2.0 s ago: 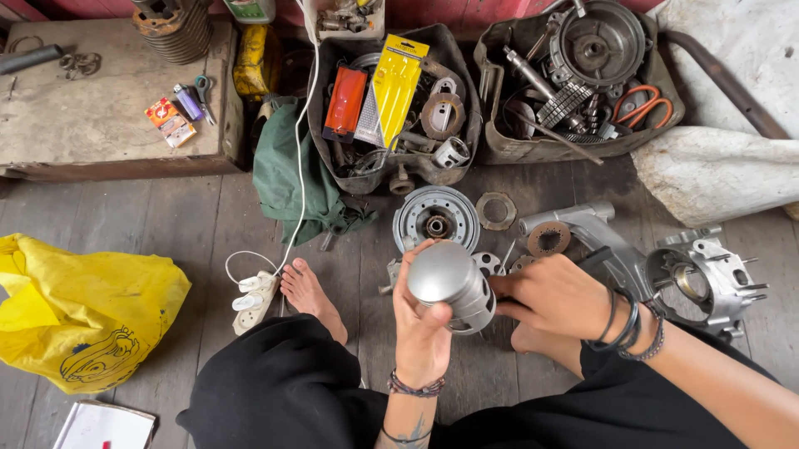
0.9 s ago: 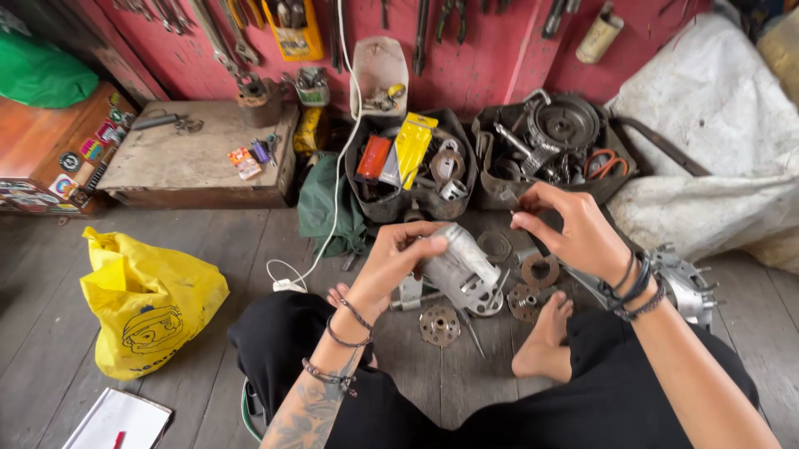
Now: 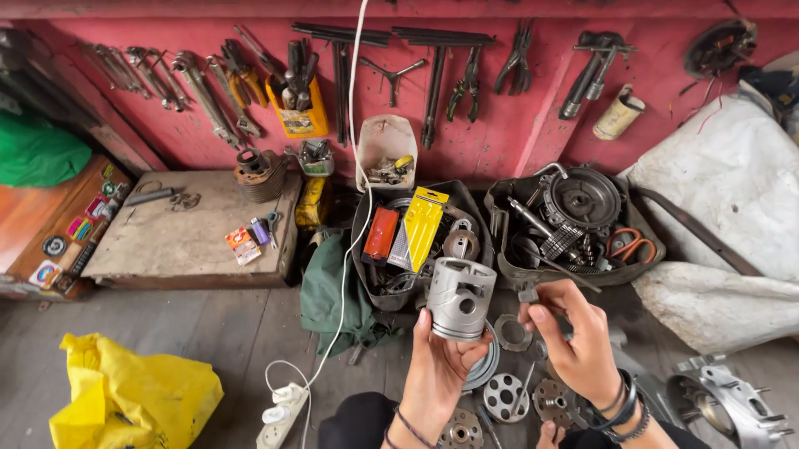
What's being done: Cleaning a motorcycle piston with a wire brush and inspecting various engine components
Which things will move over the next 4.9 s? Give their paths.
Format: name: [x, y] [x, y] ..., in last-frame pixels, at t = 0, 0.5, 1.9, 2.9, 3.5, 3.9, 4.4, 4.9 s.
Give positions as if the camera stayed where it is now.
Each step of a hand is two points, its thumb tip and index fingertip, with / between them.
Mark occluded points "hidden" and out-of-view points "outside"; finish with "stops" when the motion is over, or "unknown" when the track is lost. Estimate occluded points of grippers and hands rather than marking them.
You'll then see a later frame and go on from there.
silver motorcycle piston: [459, 299] [437, 286] [470, 296] [463, 303] [470, 310] [470, 316] [454, 317] [417, 321]
wire brush with black handle: [549, 317] [488, 329] [540, 319] [541, 309] [540, 325] [549, 328] [537, 335] [520, 340]
left hand: [425, 311]/[472, 304] [402, 296]/[443, 284] [472, 332]/[454, 314] [464, 340]/[449, 314] [470, 350]/[449, 313] [469, 356]/[449, 313] [427, 346]/[424, 282] [370, 306]/[415, 287]
right hand: [534, 307]/[535, 305] [477, 331]/[483, 331] [506, 339]/[525, 318] [503, 336]/[514, 304] [526, 330]/[532, 323] [528, 328]/[540, 328] [520, 341]/[521, 338] [522, 351]/[503, 332]

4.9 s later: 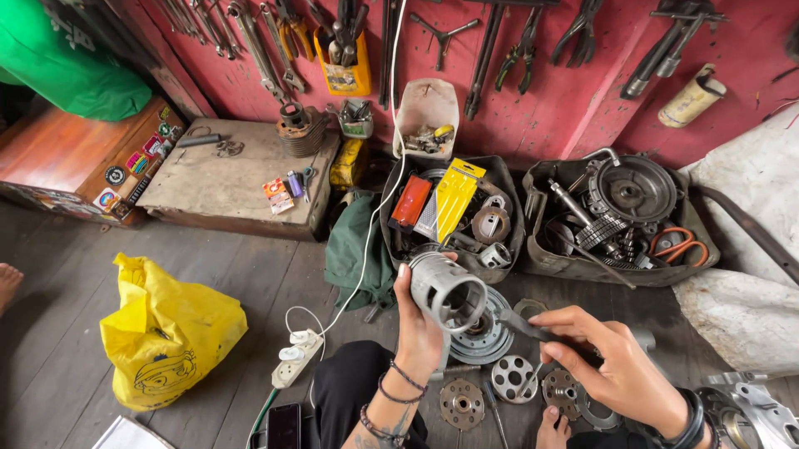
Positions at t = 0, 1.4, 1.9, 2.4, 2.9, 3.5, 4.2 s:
silver motorcycle piston: [447, 293] [404, 291] [458, 316] [411, 304] [467, 314] [410, 301] [459, 312]
wire brush with black handle: [549, 337] [556, 314] [531, 353] [576, 295] [523, 344] [576, 296] [528, 345]
left hand: [404, 267]/[453, 260] [356, 274]/[408, 261] [434, 302]/[446, 279] [376, 301]/[398, 278] [454, 308]/[448, 283] [365, 285]/[403, 275] [438, 309]/[441, 275]
right hand: [549, 347]/[533, 325] [557, 331]/[554, 303] [521, 357]/[513, 340] [582, 308]/[592, 315] [525, 352]/[525, 340] [588, 313]/[590, 314] [525, 344]/[528, 358]

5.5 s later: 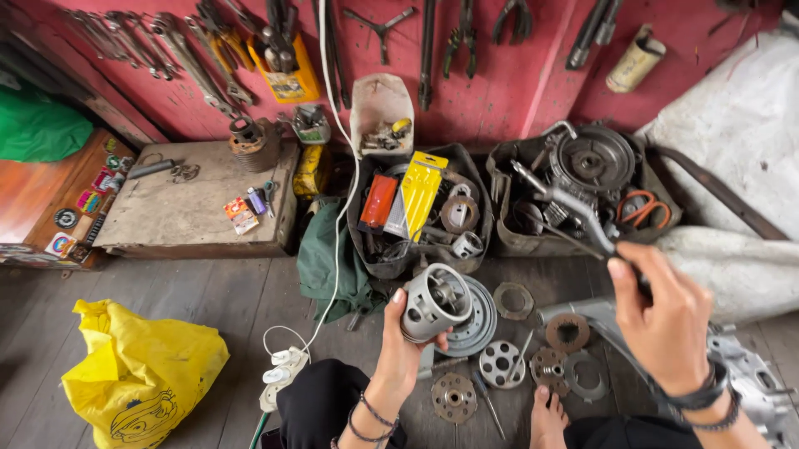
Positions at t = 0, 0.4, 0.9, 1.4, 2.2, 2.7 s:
silver motorcycle piston: [434, 303] [421, 303] [416, 304] [432, 286] [417, 303] [407, 303]
wire brush with black handle: [597, 233] [528, 286] [491, 306] [511, 278] [565, 257] [521, 282]
left hand: [400, 292]/[442, 302] [385, 287]/[427, 287] [408, 299]/[410, 284] [395, 278]/[423, 280] [386, 283]/[421, 294] [372, 280]/[424, 272]
right hand: [618, 263]/[616, 254] [550, 307]/[546, 294] [521, 328]/[511, 313] [527, 298]/[523, 278] [580, 281]/[581, 266] [545, 302]/[539, 287]

